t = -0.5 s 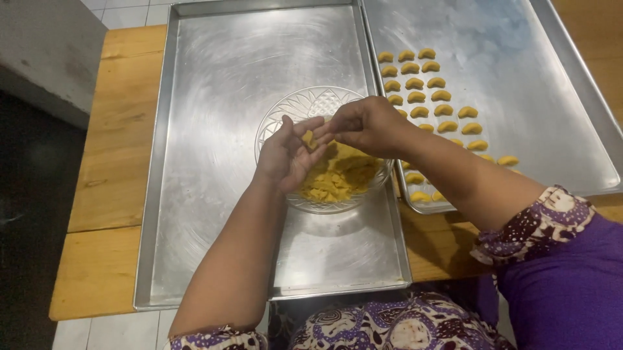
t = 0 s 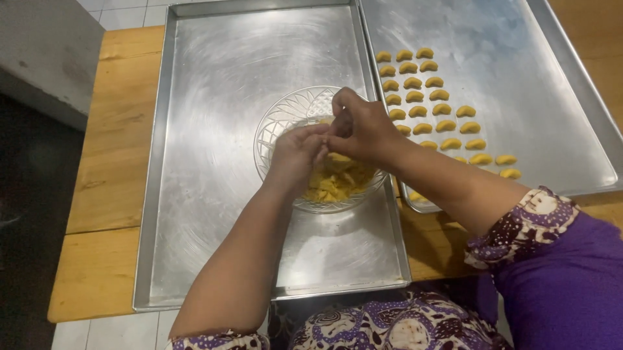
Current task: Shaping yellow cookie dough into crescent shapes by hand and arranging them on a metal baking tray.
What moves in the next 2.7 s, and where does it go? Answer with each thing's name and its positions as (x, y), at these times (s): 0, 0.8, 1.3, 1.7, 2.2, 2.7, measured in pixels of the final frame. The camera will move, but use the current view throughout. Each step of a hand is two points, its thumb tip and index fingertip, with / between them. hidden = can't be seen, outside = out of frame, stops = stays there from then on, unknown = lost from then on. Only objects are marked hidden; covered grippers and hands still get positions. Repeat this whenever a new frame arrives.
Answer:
left hand: (324, 137)/(328, 127) (365, 98)/(425, 103) (451, 96)/(521, 107) (457, 107)/(547, 118) (473, 110)/(545, 124) (447, 113)/(521, 112)
right hand: (322, 140)/(334, 115) (394, 145)/(380, 77) (461, 193)/(499, 98) (447, 214)/(464, 131) (467, 191)/(498, 112) (487, 141)/(541, 60)

